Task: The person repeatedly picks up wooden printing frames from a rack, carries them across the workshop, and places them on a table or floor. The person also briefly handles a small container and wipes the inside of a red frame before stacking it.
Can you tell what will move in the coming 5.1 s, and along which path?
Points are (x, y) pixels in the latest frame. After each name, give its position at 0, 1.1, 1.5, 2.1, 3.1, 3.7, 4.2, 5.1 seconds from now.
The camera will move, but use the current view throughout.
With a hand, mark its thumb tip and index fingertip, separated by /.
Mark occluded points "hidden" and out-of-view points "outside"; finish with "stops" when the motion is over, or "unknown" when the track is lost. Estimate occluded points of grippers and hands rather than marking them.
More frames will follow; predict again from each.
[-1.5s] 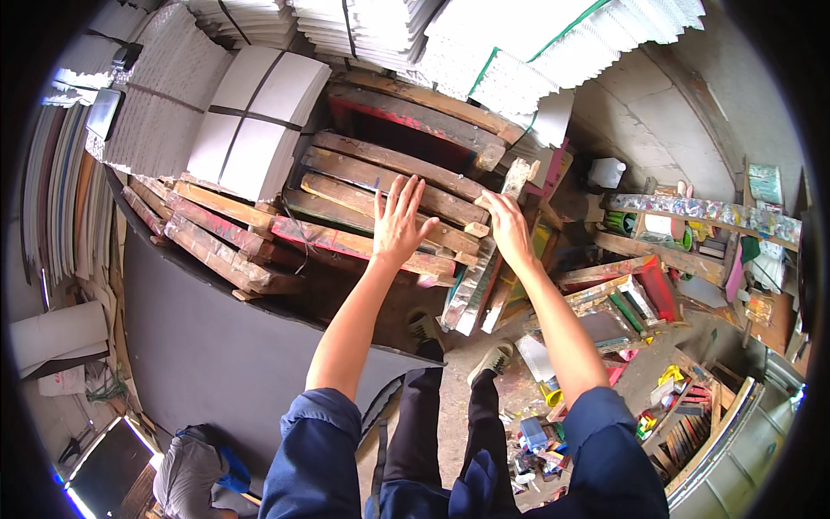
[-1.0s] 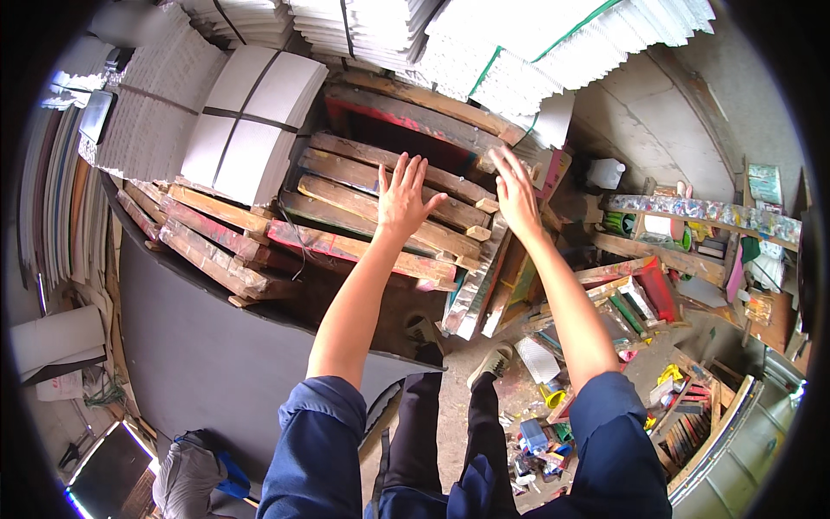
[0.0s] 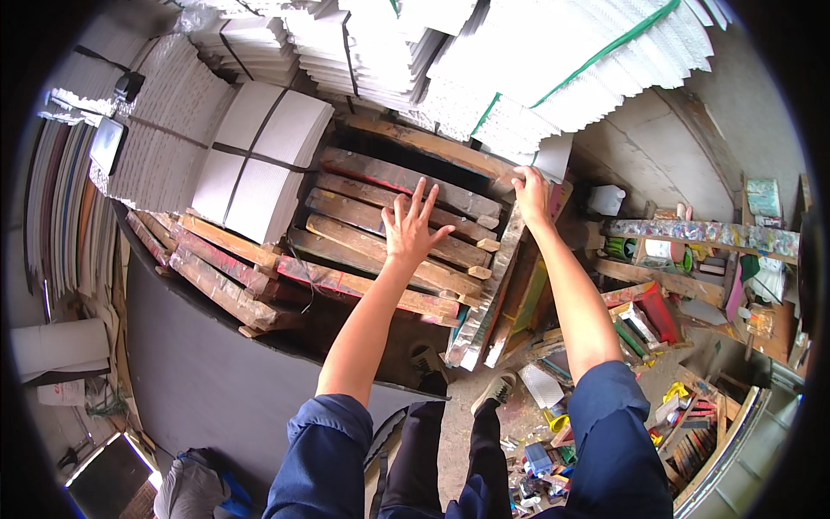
wooden frame with light blue mesh: (214, 289) (214, 289) (214, 289) (214, 289) (214, 289) (214, 289) (221, 296) (230, 282)
left hand: (450, 228)/(435, 187) (401, 384)/(380, 364) (390, 457)/(382, 457) (270, 376)/(270, 371) (246, 338)/(237, 338) (232, 353)/(228, 354) (243, 341)/(239, 335) (249, 306)/(230, 306)
right hand: (514, 182)/(516, 169) (491, 310)/(493, 296) (480, 394)/(473, 391) (296, 347)/(290, 343) (265, 328)/(262, 320) (262, 328)/(262, 320) (264, 348)/(265, 340) (288, 323)/(278, 299)

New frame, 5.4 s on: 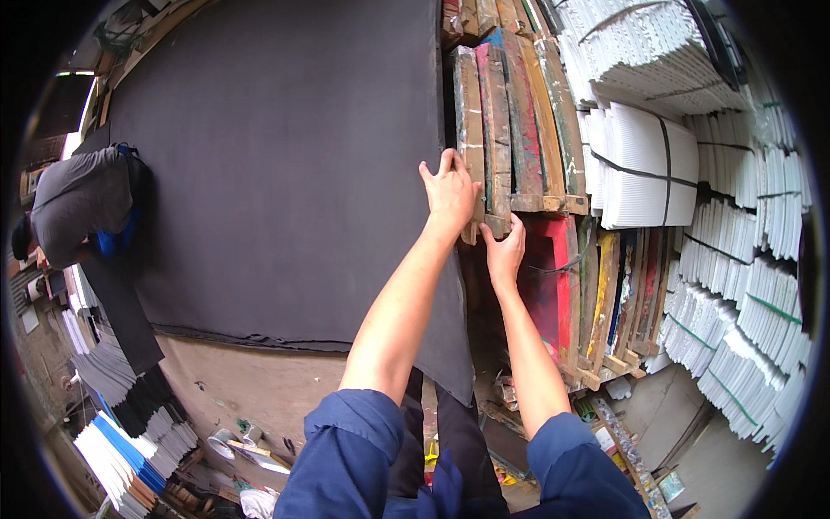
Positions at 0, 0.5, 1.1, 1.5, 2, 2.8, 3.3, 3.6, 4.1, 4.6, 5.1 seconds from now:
wooden frame with light blue mesh: (468, 136) (463, 142) (471, 159) (491, 187) (529, 296) outside outside outside outside outside outside
wooden frame with pink mesh and teal border: (494, 136) (490, 137) (508, 159) (560, 197) (635, 410) outside outside outside outside outside outside
left hand: (477, 184)/(453, 153) (483, 184)/(446, 171) (496, 195)/(460, 191) (530, 242)/(495, 236) (595, 396)/(556, 358) unknown
right hand: (483, 227)/(513, 213) (483, 231)/(508, 216) (512, 245)/(540, 227) (556, 309)/(589, 290) (678, 484)/(705, 469) unknown

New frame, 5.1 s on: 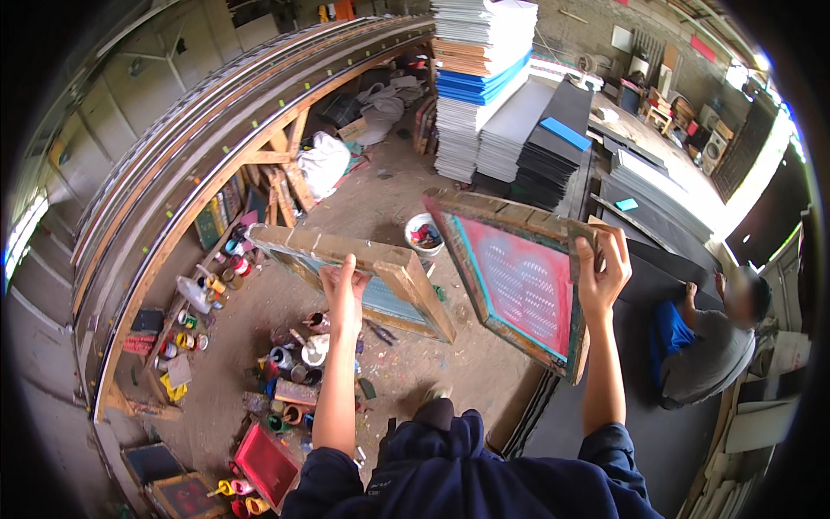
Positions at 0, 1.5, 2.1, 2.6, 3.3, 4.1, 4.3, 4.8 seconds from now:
wooden frame with light blue mesh: (357, 283) (389, 69) (376, 43) (391, 35) (424, 26) (458, 22) (467, 23) (497, 26)
wooden frame with pink mesh and teal border: (512, 282) (418, 55) (398, 38) (405, 30) (431, 21) (464, 19) (473, 18) (499, 20)
left hand: (352, 258)/(342, 265) (384, 57)/(386, 63) (378, 35)/(380, 38) (395, 26)/(397, 32) (426, 19)/(430, 23) (461, 15)/(462, 19) (471, 17)/(472, 19) (502, 21)/(504, 23)
right hand: (581, 239)/(590, 237) (424, 35)/(428, 35) (410, 20)/(413, 20) (418, 18)/(421, 18) (443, 10)/(446, 11) (475, 11)/(477, 12) (483, 11)/(485, 12) (508, 16)/(510, 17)

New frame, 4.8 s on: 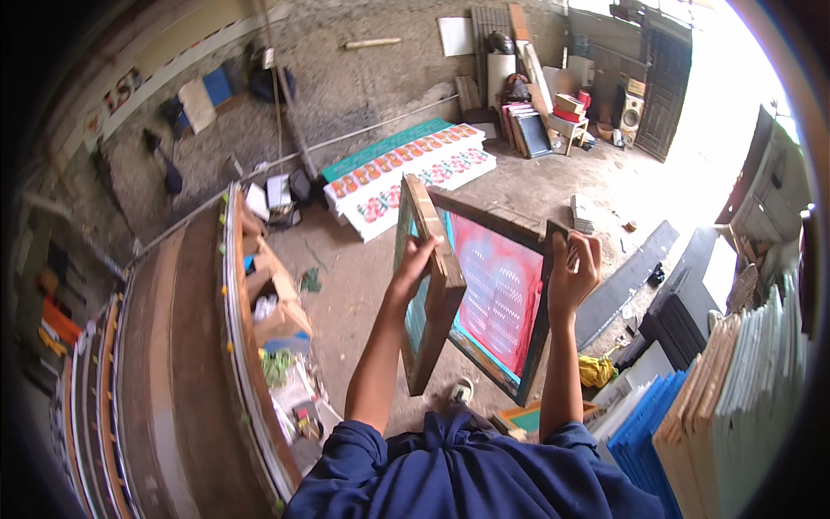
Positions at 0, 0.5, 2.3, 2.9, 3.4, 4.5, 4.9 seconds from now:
wooden frame with light blue mesh: (425, 283) (492, 180) (548, 194) (592, 250) (624, 268) (628, 301) (624, 298)
wooden frame with pink mesh and teal border: (495, 292) (520, 170) (559, 146) (616, 221) (649, 254) (648, 313) (654, 297)
left hand: (436, 236)/(429, 233) (504, 179)/(491, 170) (556, 232)/(552, 243) (571, 286)/(580, 269) (601, 308)/(604, 290) (599, 332)/(596, 322) (597, 330)/(594, 324)
right hand: (556, 234)/(566, 237) (546, 168)/(552, 167) (543, 241)/(561, 241) (571, 324)/(592, 327) (601, 342)/(617, 347) (604, 389)/(616, 389) (606, 367)/(616, 368)

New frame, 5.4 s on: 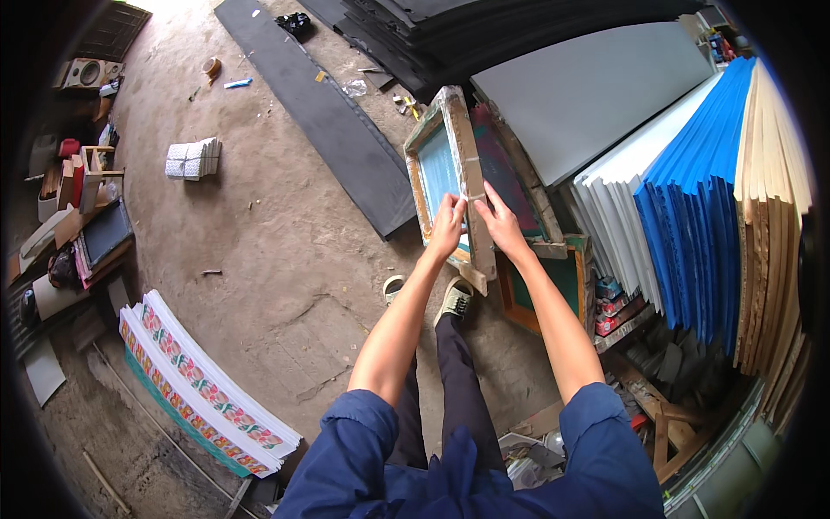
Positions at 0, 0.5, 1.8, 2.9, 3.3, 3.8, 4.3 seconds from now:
wooden frame with light blue mesh: (447, 182) (467, 166) (566, 315) hidden hidden hidden hidden
left hand: (463, 201)/(463, 207) (492, 182)/(495, 175) (591, 411)/(593, 404) (728, 247)/(726, 245) (748, 202)/(746, 200) (762, 155)/(760, 155) (741, 88)/(738, 87)
right hand: (477, 203)/(485, 184) (510, 196)/(524, 168) (545, 466)/(546, 462) (712, 301)/(708, 300) (752, 244)/(748, 242) (766, 208)/(763, 207) (757, 136)/(754, 134)

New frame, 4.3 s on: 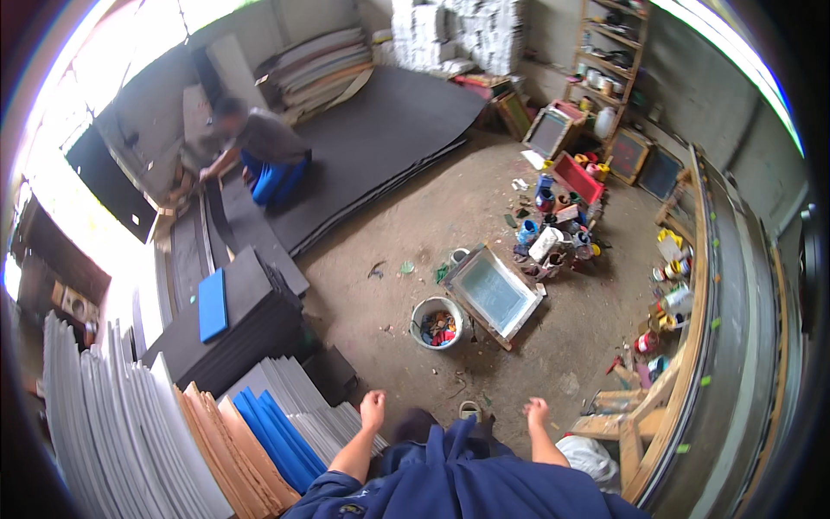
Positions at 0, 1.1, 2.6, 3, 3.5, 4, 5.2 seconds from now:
wooden frame with green mesh: hidden hidden (557, 118) (557, 118) (558, 120) (551, 121) (531, 79)
wooden frame with grey mesh: (547, 132) (547, 132) (547, 132) (547, 132) (548, 133) (539, 129) (502, 89)
left hand: (380, 395)/(381, 393) (363, 197)/(363, 199) (494, 104)/(495, 106) (527, 109)/(528, 111) (552, 120)/(556, 120) (544, 120)/(546, 121) (536, 79)/(544, 78)
right hand: (533, 399)/(527, 399) (444, 267)/(441, 270) (531, 136)/(530, 138) (549, 129)/(549, 132) (555, 126)/(554, 133) (541, 122)/(540, 128) (499, 80)/(497, 85)

